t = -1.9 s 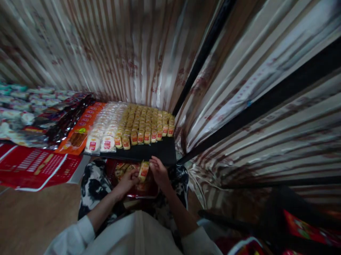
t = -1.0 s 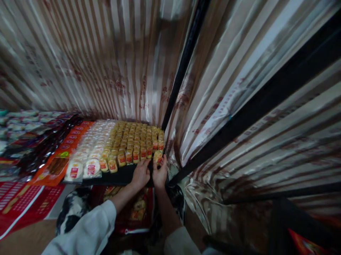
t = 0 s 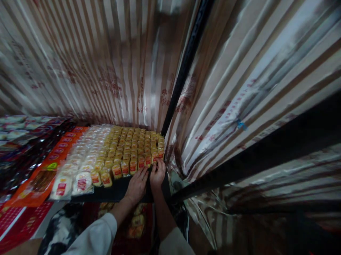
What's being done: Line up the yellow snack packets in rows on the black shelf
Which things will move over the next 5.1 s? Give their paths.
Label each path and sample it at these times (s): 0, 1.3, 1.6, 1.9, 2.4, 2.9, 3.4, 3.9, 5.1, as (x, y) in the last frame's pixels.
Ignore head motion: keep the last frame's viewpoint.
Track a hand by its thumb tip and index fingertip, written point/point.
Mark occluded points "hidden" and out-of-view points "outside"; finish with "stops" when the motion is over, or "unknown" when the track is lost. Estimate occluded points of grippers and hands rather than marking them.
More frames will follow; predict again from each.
yellow snack packet with red label: hidden hidden hidden hidden hidden (124, 220) (124, 218) (134, 212) (158, 170)
left hand: (143, 182)/(149, 173) (124, 230)/(130, 224) (130, 226)/(131, 226) (129, 227)/(131, 226) (122, 226)/(124, 214) (119, 231)/(121, 212) (119, 223)/(121, 213) (127, 210)/(122, 225) (153, 173)/(154, 165)
right hand: (156, 164)/(155, 158) (136, 220)/(133, 212) (138, 216)/(134, 210) (138, 217)/(134, 208) (133, 219)/(130, 209) (130, 226)/(127, 211) (132, 224)/(129, 210) (143, 209)/(142, 201) (157, 178)/(160, 168)

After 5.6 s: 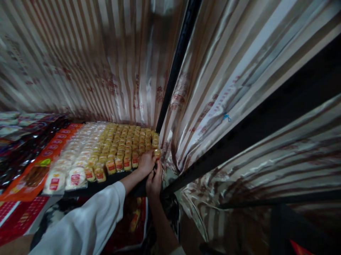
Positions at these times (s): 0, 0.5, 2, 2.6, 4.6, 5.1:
left hand: (155, 157)/(156, 151) (155, 157)/(156, 150) (151, 165)/(156, 161) (151, 165)/(157, 161) (152, 166)/(156, 156) (152, 166)/(157, 157)
right hand: (154, 171)/(158, 161) (152, 167)/(155, 159) (158, 159)/(159, 154) (157, 149)/(158, 146) (157, 134)/(152, 134) unknown

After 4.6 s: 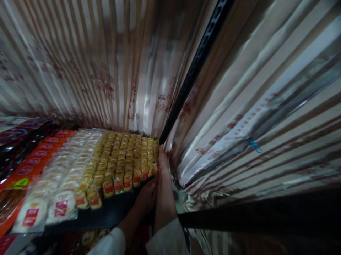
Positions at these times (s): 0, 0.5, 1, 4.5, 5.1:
yellow snack packet with red label: hidden hidden hidden outside (118, 233)
left hand: (158, 186)/(162, 174) (158, 186)/(163, 174) (160, 191)/(166, 179) unknown

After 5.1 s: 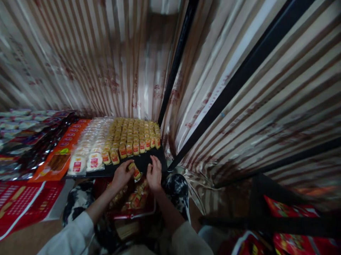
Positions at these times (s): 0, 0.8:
yellow snack packet with red label: (135, 171) (148, 153)
left hand: (133, 167)/(134, 161) (147, 150)/(146, 146)
right hand: (151, 165)/(150, 156) (158, 150)/(160, 142)

